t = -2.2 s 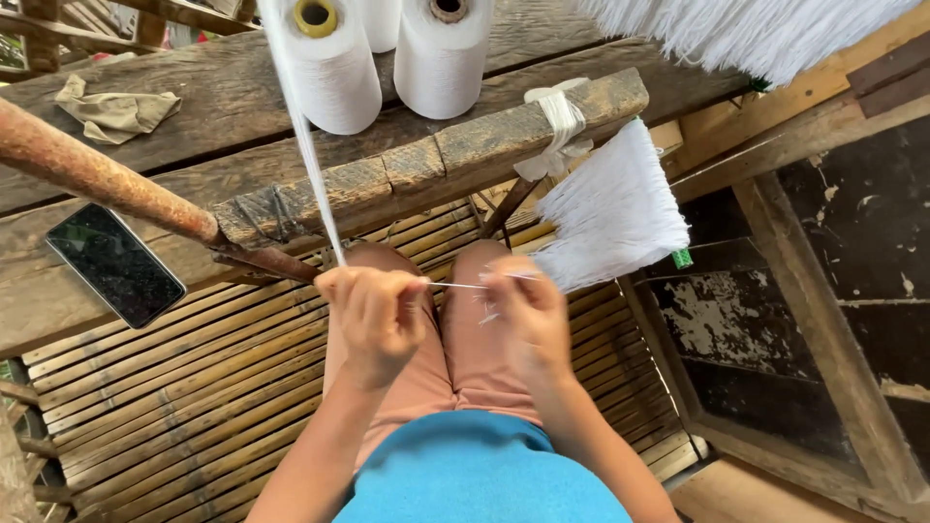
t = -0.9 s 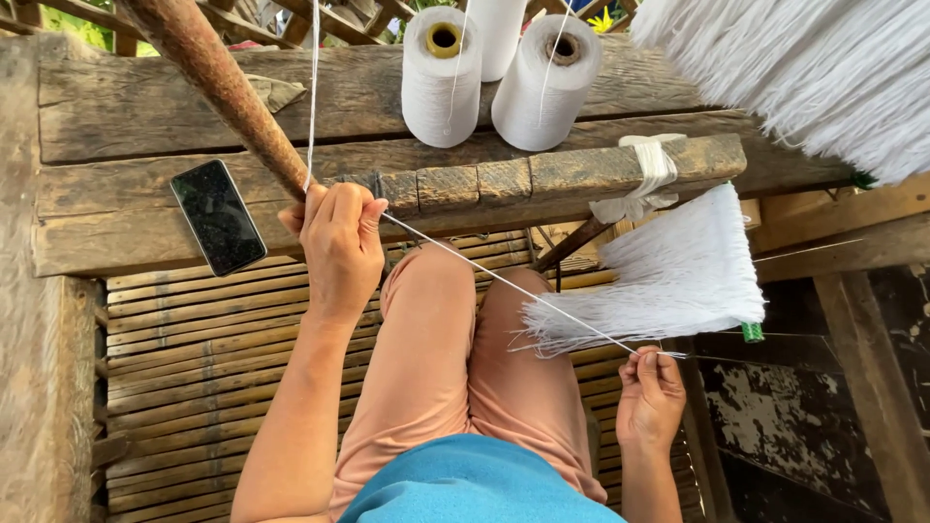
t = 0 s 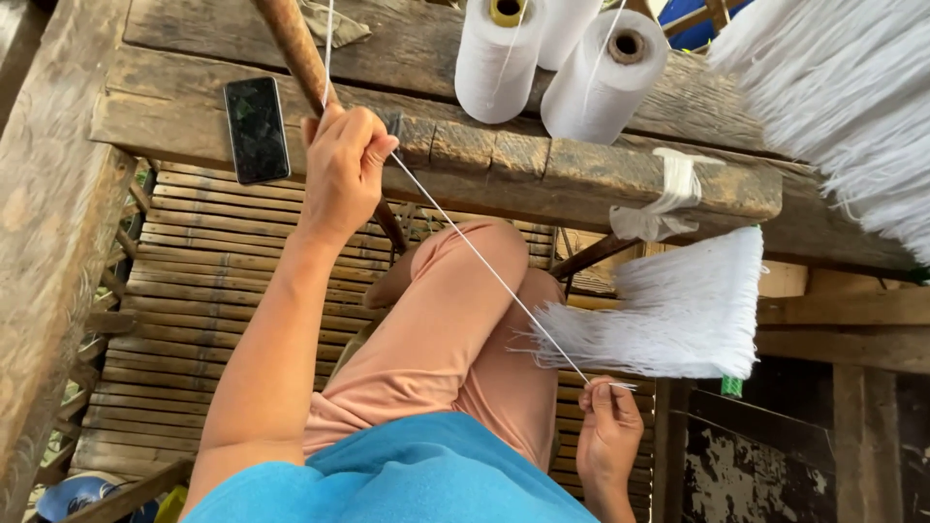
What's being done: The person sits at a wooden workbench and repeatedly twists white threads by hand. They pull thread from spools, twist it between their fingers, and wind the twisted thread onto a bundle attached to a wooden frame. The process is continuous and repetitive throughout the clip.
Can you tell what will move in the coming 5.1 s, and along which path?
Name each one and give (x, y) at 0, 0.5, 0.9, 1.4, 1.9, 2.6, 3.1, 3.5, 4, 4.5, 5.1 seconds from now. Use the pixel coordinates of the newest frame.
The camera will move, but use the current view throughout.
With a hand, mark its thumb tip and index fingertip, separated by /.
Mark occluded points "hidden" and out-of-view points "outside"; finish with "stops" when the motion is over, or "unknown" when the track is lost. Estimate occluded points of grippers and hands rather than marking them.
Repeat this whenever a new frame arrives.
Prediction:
white thread strand: (472, 247) (498, 270) (578, 306) (601, 294) (543, 194) (573, 309) (600, 246) (562, 186) (543, 186) (613, 249) (542, 141)
left hand: (389, 134)/(373, 153) (423, 167)/(410, 186) (508, 239)/(494, 241) (520, 209)/(507, 212) (535, 161)/(513, 175) (542, 284)/(535, 291) (506, 167)/(495, 184) (544, 153)/(523, 165) (552, 274)/(541, 282) (519, 171)/(507, 189) (575, 222)/(563, 234)
right hand: (601, 386)/(594, 389) (636, 406)/(627, 417) (807, 452)/(796, 460) outside (586, 241)/(572, 238) (638, 336)/(641, 336) (926, 325)/(862, 327) (611, 229)/(595, 229) (582, 282)/(576, 284) outside (568, 236)/(563, 228)

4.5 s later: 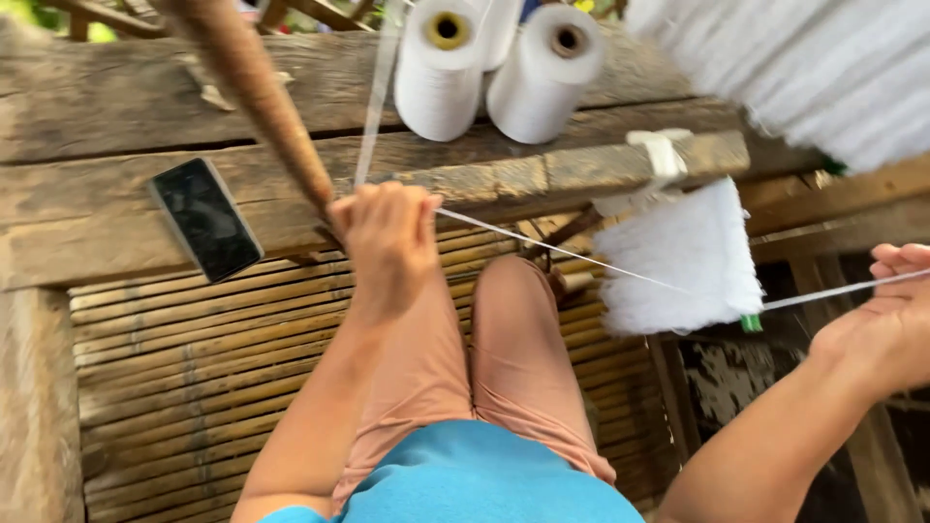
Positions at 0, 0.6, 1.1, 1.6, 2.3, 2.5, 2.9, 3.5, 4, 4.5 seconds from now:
white thread strand: (545, 244) (444, 160) (523, 250) (496, 170) (532, 235) (550, 214) (422, 127) (538, 233) (491, 181) (529, 260)
left hand: (432, 199)/(426, 218) (503, 234)/(495, 247) (422, 221)/(414, 228) (486, 151)/(469, 173) (412, 196)/(402, 203) (458, 162)/(446, 181) (490, 180)/(479, 193) (444, 202)/(432, 212) (487, 162)/(471, 176) (451, 233)/(454, 246)
right hand: (907, 273)/(885, 268) (499, 242)/(492, 236) (822, 289)/(814, 296) (526, 219)/(524, 209) (862, 269)/(834, 283) (803, 286)/(717, 248) (485, 229)/(481, 214) (793, 278)/(792, 289) (515, 216)/(507, 215) (651, 290)/(660, 301)

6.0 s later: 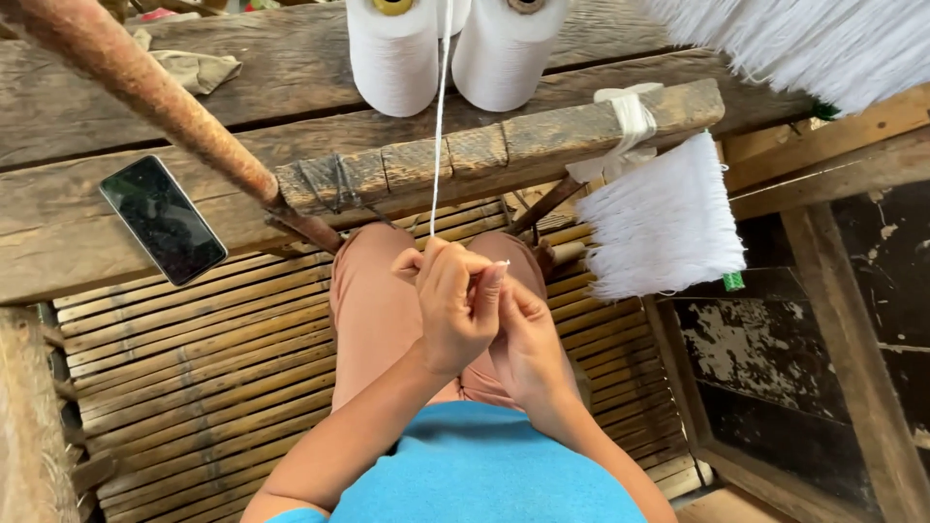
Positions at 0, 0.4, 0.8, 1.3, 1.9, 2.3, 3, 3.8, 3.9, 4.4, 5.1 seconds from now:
white thread strand: (437, 167) (505, 274) (529, 203) (453, 143) (456, 156) (529, 196) (391, 129) (480, 158) (451, 146) (506, 233) (461, 120)
left hand: (498, 269)/(490, 279) (418, 261)/(428, 274) (386, 162)/(389, 183) (428, 112)/(414, 134) (496, 228)/(497, 238) (410, 163)/(406, 178) (479, 211)/(471, 219) (436, 125)/(423, 146) (435, 120)/(424, 140) (457, 219)/(459, 231) (445, 88)/(430, 116)
right hand: (500, 285)/(479, 287) (646, 283)/(653, 287) (912, 202)/(892, 197) (504, 178)/(488, 178) (546, 214)/(534, 222) (888, 196)/(868, 196) (480, 202)/(473, 196) (564, 191)/(532, 184) (514, 199)/(494, 187) (590, 233)/(583, 238) (506, 183)/(498, 186)

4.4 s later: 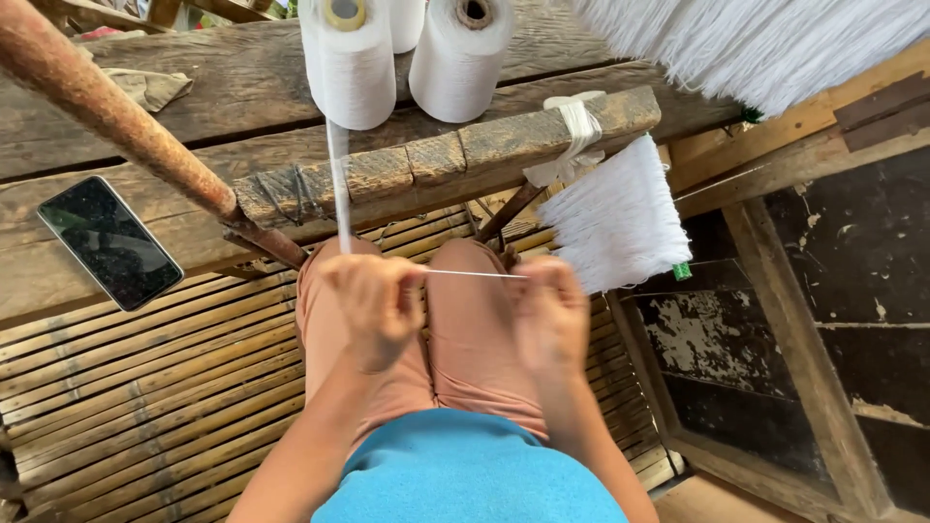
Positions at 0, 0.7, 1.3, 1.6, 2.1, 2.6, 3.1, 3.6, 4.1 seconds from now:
white thread strand: (458, 273) (405, 164) (458, 252) (480, 210) (365, 141) (465, 220) (422, 174) (465, 254) (439, 186)
left hand: (407, 264)/(410, 274) (383, 140)/(371, 165) (365, 231)/(364, 243) (367, 170)/(363, 192) (436, 199)/(426, 213) (336, 193)/(331, 205) (401, 151)/(391, 172) (361, 230)/(364, 244) (391, 156)/(377, 177)
right hand: (540, 267)/(533, 272) (457, 219)/(448, 224) (648, 275)/(668, 278) (775, 191)/(731, 206) (437, 215)/(428, 207) (734, 248)/(732, 258) (453, 215)/(450, 214) (625, 275)/(633, 280) (533, 216)/(502, 206)

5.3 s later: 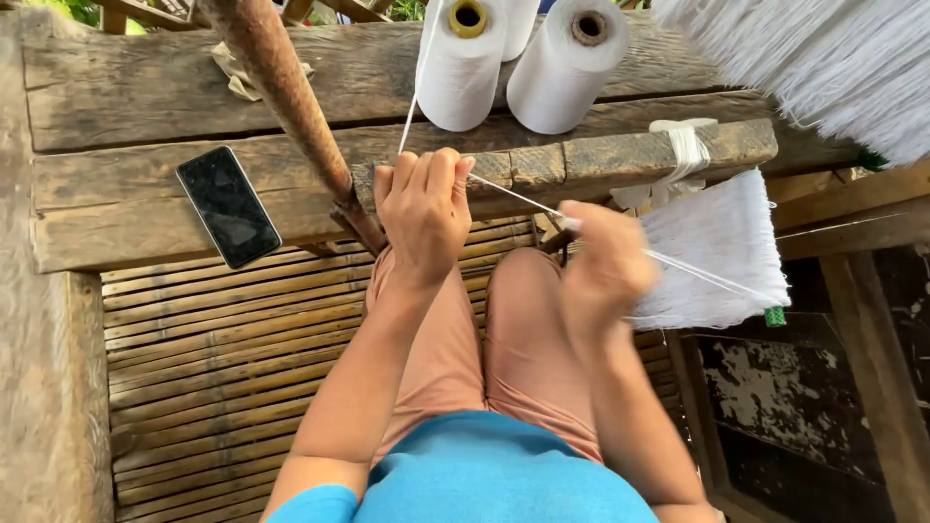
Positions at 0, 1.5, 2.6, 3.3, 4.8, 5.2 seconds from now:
white thread strand: (511, 193) (551, 170) (514, 214) (565, 209) (531, 178) (486, 154)
left hand: (469, 165)/(456, 179) (588, 284)/(575, 280) (568, 300)/(581, 273) (476, 179)/(468, 193) (475, 146)/(461, 164) (498, 248)/(490, 257)
right hand: (600, 218)/(580, 220) (608, 345)/(595, 329) (565, 305)/(554, 297) (923, 241)/(799, 212) (615, 181)/(593, 186) (521, 249)/(515, 247)

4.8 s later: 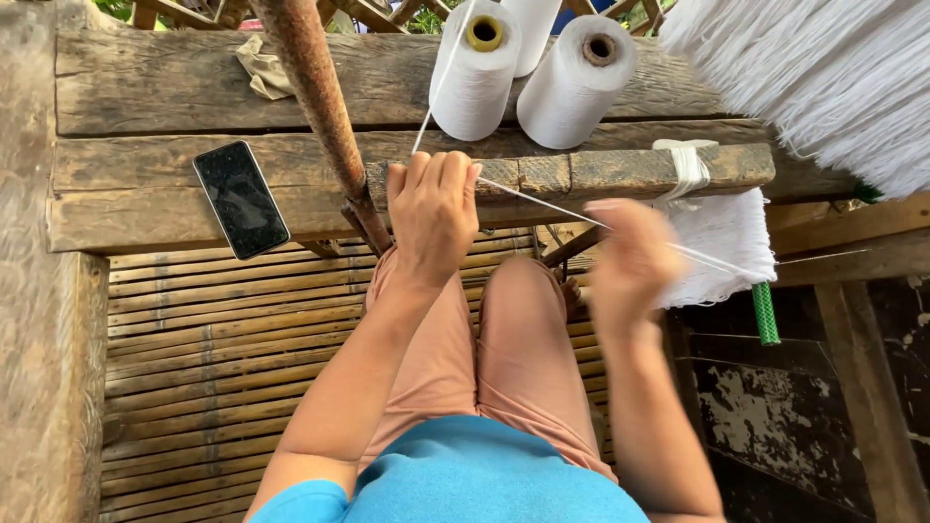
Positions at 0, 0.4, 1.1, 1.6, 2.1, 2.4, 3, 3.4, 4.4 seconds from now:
white thread strand: (530, 199) (489, 173) (455, 146) (533, 220) (496, 171) (560, 251) (497, 271) (550, 196) (510, 179)
left hand: (478, 165)/(464, 182) (495, 265)/(487, 273) (500, 208)/(485, 222) (434, 182)/(429, 197) (504, 258)/(493, 269) (419, 199)/(411, 203) (479, 258)/(470, 267) (473, 155)/(462, 169) (497, 159)/(480, 175)
right hand: (612, 207)/(590, 210) (518, 267)/(512, 265) (517, 227)/(506, 220) (927, 261)/(869, 262) (514, 260)/(508, 257) (844, 300)/(799, 286) (536, 277)/(534, 277) (782, 270)/(664, 224) (551, 214)/(544, 217)

